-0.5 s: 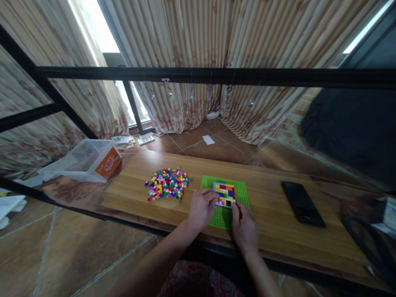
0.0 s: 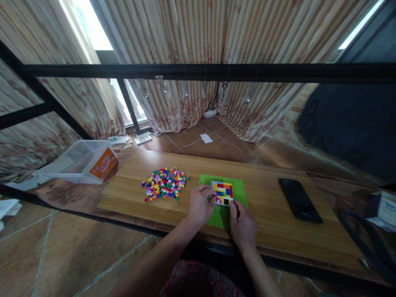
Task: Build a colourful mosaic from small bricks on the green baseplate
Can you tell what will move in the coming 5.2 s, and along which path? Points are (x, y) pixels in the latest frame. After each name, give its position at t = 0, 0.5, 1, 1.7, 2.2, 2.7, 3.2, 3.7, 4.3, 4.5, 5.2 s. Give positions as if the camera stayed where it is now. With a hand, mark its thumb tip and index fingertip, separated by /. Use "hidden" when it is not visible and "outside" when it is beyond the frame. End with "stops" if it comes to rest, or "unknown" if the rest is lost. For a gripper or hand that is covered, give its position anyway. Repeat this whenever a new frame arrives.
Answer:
small blue brick: hidden hidden hidden hidden hidden hidden hidden (196, 219) (196, 219) (196, 219) (204, 211)
left hand: (215, 197)/(218, 197) (215, 201)/(218, 201) (217, 205)/(218, 201) (178, 190)/(182, 186) (174, 187)/(177, 188) (177, 191)/(178, 191) (181, 194)/(185, 197) (184, 193)/(188, 195) (178, 197)/(186, 191) (187, 209)/(190, 202) (203, 211)/(208, 212)

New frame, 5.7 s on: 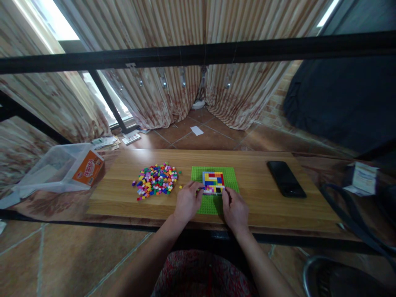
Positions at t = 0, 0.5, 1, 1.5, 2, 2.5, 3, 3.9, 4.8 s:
left hand: (202, 190)/(206, 189) (206, 192)/(210, 192) (207, 190)/(208, 195) (203, 194)/(207, 188) (166, 200)/(170, 198) (172, 192)/(172, 187) (179, 188)/(184, 188) (206, 188)/(210, 190) (206, 186)/(210, 188)

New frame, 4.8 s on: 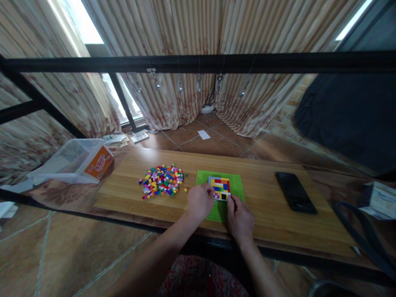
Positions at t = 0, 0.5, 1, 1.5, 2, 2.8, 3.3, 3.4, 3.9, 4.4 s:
left hand: (211, 191)/(215, 194) (209, 191)/(214, 191) (174, 197)/(179, 196) (185, 192)/(189, 195) (203, 192)/(207, 194) (208, 190)/(213, 193) (209, 191)/(212, 192) (208, 191)/(212, 192) (209, 190)/(212, 190) (182, 189)/(186, 189)

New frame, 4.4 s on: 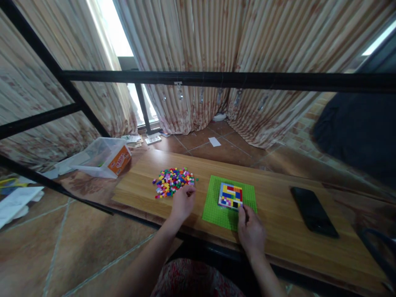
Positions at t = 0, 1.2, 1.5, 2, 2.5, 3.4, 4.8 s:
left hand: (193, 192)/(198, 193) (202, 204)/(204, 207) (201, 202)/(203, 206) (202, 204)/(205, 208) (219, 198)/(224, 201) stops

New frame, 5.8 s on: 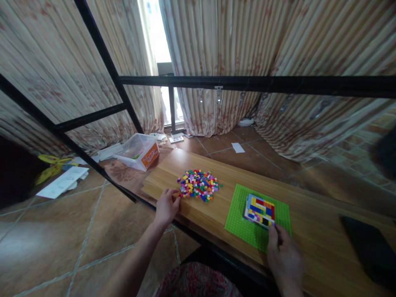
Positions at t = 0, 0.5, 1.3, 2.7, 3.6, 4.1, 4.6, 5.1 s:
left hand: (178, 197)/(179, 193) (181, 197)/(183, 197) (196, 184)/(199, 187) (194, 186)/(200, 187) (193, 182)/(198, 179) (184, 182)/(186, 182) (216, 195)/(217, 196) (245, 206)/(245, 209)

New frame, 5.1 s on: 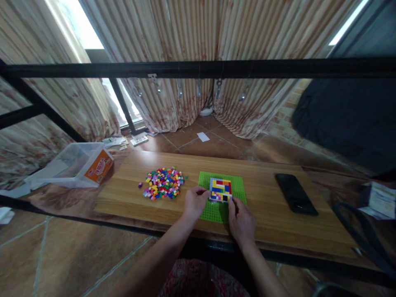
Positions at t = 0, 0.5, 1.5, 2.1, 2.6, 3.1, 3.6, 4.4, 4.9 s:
left hand: (208, 192)/(209, 195) (210, 191)/(210, 195) (207, 192)/(208, 199) (183, 214)/(185, 215) (181, 215)/(187, 213) (182, 216)/(186, 215) (181, 216)/(185, 214) (208, 186)/(210, 177) (211, 190)/(211, 179)
right hand: (230, 202)/(229, 199) (231, 201)/(229, 199) (232, 201)/(229, 198) (265, 217)/(263, 213) unknown

